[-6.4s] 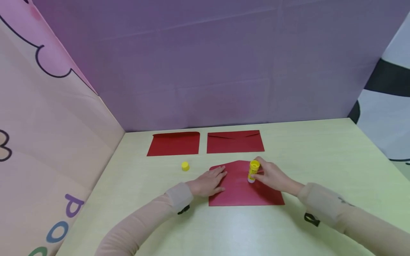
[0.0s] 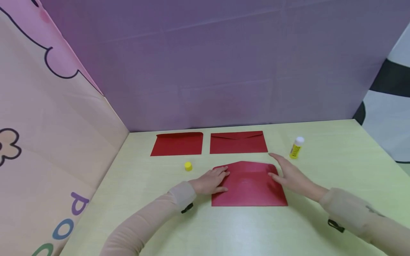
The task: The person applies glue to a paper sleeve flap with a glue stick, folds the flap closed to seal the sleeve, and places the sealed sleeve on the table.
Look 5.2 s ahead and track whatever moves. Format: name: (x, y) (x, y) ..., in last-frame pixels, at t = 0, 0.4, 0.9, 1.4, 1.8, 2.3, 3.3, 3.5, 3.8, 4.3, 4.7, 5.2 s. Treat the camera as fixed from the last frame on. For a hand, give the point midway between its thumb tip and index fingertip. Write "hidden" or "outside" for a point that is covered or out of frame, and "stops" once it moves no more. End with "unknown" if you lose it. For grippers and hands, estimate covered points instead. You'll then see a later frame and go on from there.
right hand: (270, 164) (264, 172) (263, 172) (263, 172) (262, 176) (262, 181) (260, 184) (250, 183) (240, 188) unknown

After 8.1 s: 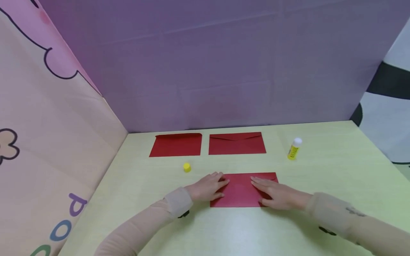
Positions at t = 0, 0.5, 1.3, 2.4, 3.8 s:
red paper envelope: (247, 190) (247, 189) (247, 189) (247, 190) (239, 154)
left hand: (228, 189) (226, 191) (216, 180) (212, 184) (208, 152)
right hand: (255, 192) (259, 189) (270, 179) (282, 181) (270, 151)

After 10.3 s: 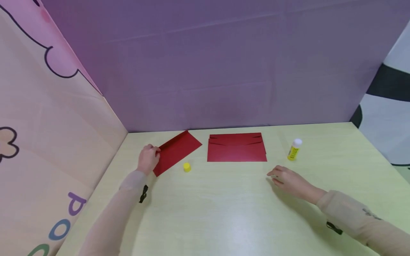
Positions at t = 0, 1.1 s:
left hand: (160, 152) (151, 156)

